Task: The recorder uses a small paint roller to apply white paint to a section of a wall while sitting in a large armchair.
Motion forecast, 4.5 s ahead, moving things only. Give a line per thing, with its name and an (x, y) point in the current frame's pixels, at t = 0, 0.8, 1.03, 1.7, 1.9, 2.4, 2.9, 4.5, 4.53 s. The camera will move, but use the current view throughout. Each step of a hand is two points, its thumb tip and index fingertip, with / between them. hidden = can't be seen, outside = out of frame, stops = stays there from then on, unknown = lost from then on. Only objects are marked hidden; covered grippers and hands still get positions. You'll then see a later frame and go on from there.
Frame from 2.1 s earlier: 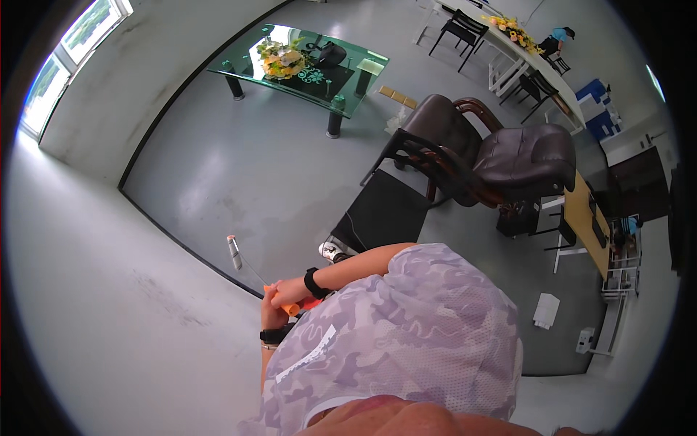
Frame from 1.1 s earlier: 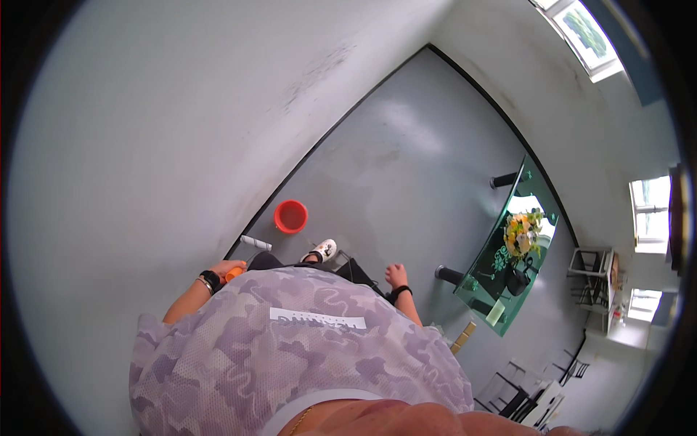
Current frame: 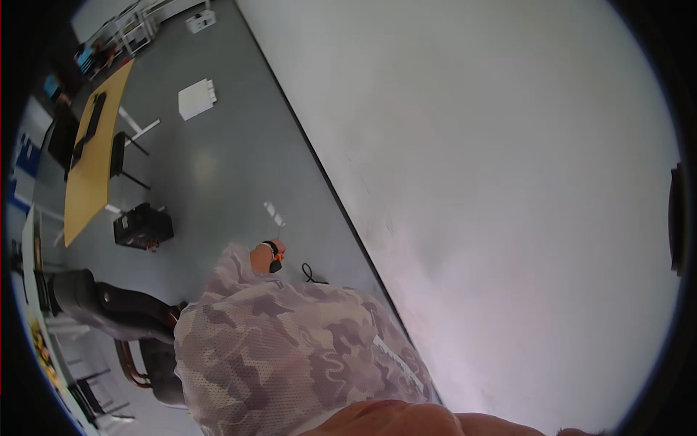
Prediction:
small paint roller with orange handle: (279, 229) (306, 273) (323, 290) (291, 293) (307, 289) (378, 304) (418, 349) (420, 382) (420, 381)
black chair with slatted back: outside outside outside outside outside outside outside (245, 373) (245, 373)
left hand: (282, 252)/(282, 255) (298, 286)/(292, 291) (311, 299)/(304, 302) (284, 300)/(278, 302) (296, 286)/(293, 285) (372, 286)/(369, 284) (427, 333)/(424, 329) (437, 371)/(432, 368) (437, 373)/(432, 371)
right hand: (380, 356)/(378, 355) (392, 367)/(390, 367) (394, 379)/(392, 379) (371, 420)/(369, 420) (346, 426)/(344, 424) (257, 420)/(256, 420) (202, 435)/(192, 431) (188, 350)/(176, 340) (193, 352)/(182, 342)

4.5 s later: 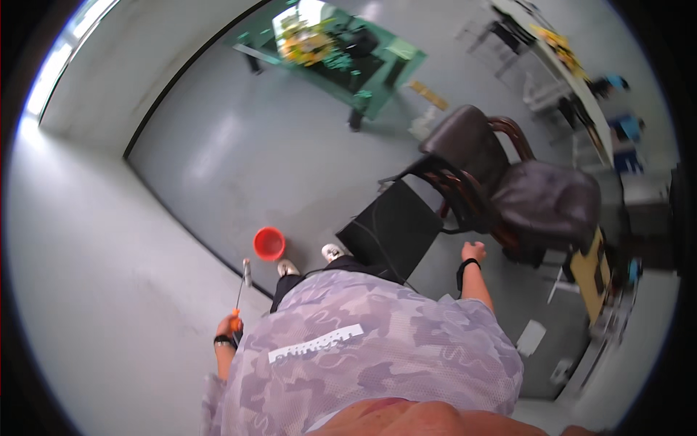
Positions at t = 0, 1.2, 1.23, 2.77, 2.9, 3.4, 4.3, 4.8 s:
small paint roller with orange handle: (241, 292) (222, 257) (223, 257) (200, 190) (204, 172) (208, 158) (179, 164) (174, 148)
left hand: (232, 310)/(236, 307) (212, 272)/(217, 271) (212, 273)/(217, 272) (186, 194)/(187, 198) (195, 174)/(194, 177) (192, 167)/(193, 169) (169, 158)/(169, 160) (160, 155)/(158, 158)
right hand: (466, 243)/(475, 243) (410, 280)/(410, 280) (413, 277)/(413, 277) (326, 262)/(324, 265) (310, 289)/(308, 291) (283, 315)/(282, 315) (218, 263)/(220, 265) (230, 285)/(231, 286)

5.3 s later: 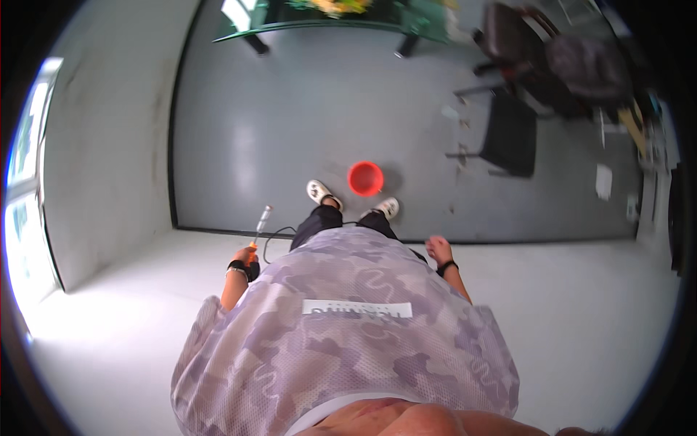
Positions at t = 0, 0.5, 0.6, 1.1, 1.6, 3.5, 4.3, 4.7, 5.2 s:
small paint roller with orange handle: (259, 230) (249, 241) (252, 245) (254, 247) (247, 246) (150, 196) (192, 120) (224, 84) (253, 114)
black chair with slatted back: (510, 133) (510, 133) (510, 133) (510, 133) (510, 133) (510, 133) (510, 133) (510, 133) (507, 119)
left hand: (254, 247)/(255, 250) (252, 262)/(252, 264) (256, 266)/(256, 269) (260, 266)/(263, 271) (255, 265)/(258, 268) (148, 220)/(148, 222) (189, 123)/(189, 129) (221, 89)/(221, 96) (256, 126)/(255, 132)
right hand: (429, 238)/(429, 239) (421, 207)/(422, 206) (422, 192)/(423, 191) (374, 142)/(376, 142) (345, 114)/(347, 114) (289, 174)/(291, 175) (436, 120)/(434, 124) (512, 107)/(516, 110) (535, 93)/(535, 93)

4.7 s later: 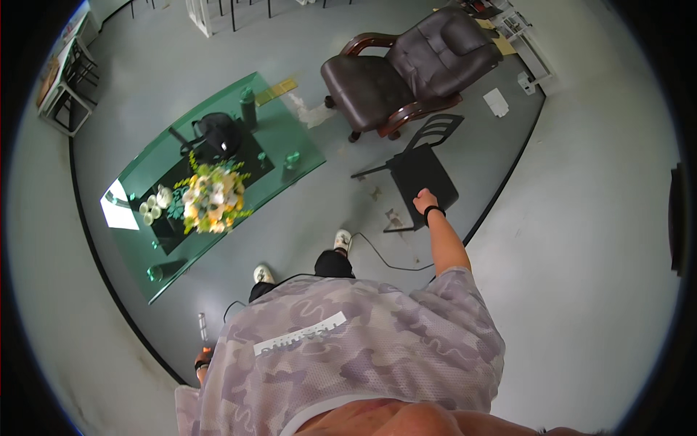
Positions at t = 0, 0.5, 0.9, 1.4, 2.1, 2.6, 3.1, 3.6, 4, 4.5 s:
small paint roller with orange handle: (204, 336) (254, 352) (300, 378) (301, 372) (326, 370) (337, 369) (336, 325) (334, 339) (331, 336) (308, 331)
black chair with slatted back: (423, 174) (406, 177) (411, 176) (420, 184) (436, 207) (430, 186) (435, 184) (440, 186) (449, 191) (457, 196)
left hand: (207, 342)/(211, 346) (265, 358)/(268, 361) (301, 376)/(304, 378) (316, 378)/(320, 378) (337, 384)/(340, 385) (345, 377)/(348, 376) (354, 343)/(356, 342) (345, 354)/(347, 353) (341, 352)/(343, 353) (315, 353)/(316, 355)
right hand: (415, 199)/(419, 196) (418, 145)/(418, 142) (417, 132)/(416, 126) (429, 153)/(430, 148) (465, 180)/(469, 176) (461, 145)/(463, 145) (472, 152)/(475, 157) (482, 173)/(482, 177) (500, 199)/(499, 200) (504, 220)/(506, 223)

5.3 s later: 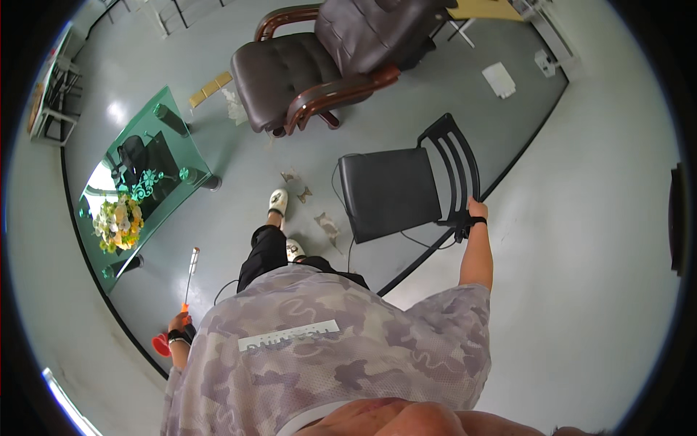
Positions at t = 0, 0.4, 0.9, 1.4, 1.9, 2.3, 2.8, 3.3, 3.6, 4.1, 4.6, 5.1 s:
small paint roller with orange handle: (190, 282) (218, 294) (237, 251) (272, 252) (294, 264) (304, 302) (294, 306) (288, 330) (297, 343) (208, 350) (182, 340) (199, 382)
black chair with slatted back: (401, 192) (414, 160) (442, 100) (439, 88) (449, 82) (438, 65) stops
large brown leather armchair: (327, 63) (327, 63) (327, 63) (327, 63) (327, 63) (327, 63) (327, 63) (327, 45) (308, 54) (314, 80) (331, 124) (325, 202)
left hand: (187, 312)/(187, 314) (225, 301)/(226, 305) (243, 260)/(245, 265) (284, 260)/(285, 266) (313, 277)/(314, 282) (326, 322)/(330, 327) (305, 323)/(308, 325) (326, 347)/(330, 349) (312, 369)/(315, 370) (220, 376)/(222, 378) (190, 377)/(191, 379) (217, 409)/(218, 410)
right hand: (469, 195)/(471, 206) (478, 140)/(486, 151) (497, 94)/(504, 104) (497, 97)/(500, 102) (495, 85)/(499, 92) (433, 115)/(431, 119) (356, 86)/(358, 88) (300, 115)/(308, 107) (296, 116)/(306, 105) (313, 155)/(322, 141) (313, 194)/(317, 174) (279, 232)/(281, 209)

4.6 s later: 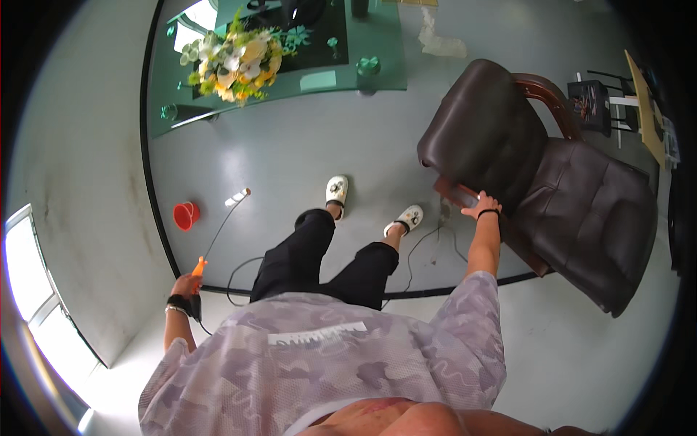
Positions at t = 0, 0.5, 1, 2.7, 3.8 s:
small paint roller with orange handle: (218, 232) (200, 274) (178, 270) (174, 279) (179, 283)
large brown leather armchair: (534, 180) (490, 239) (436, 262) (343, 292) (343, 292)
left hand: (200, 276)/(199, 277) (198, 310)/(198, 311) (178, 306)/(179, 305) (173, 305)/(175, 305) (187, 313)/(189, 314)
right hand: (465, 212)/(481, 198) (413, 220)/(431, 199) (365, 251)/(384, 230) (273, 334)/(280, 333) (158, 260)/(160, 248)

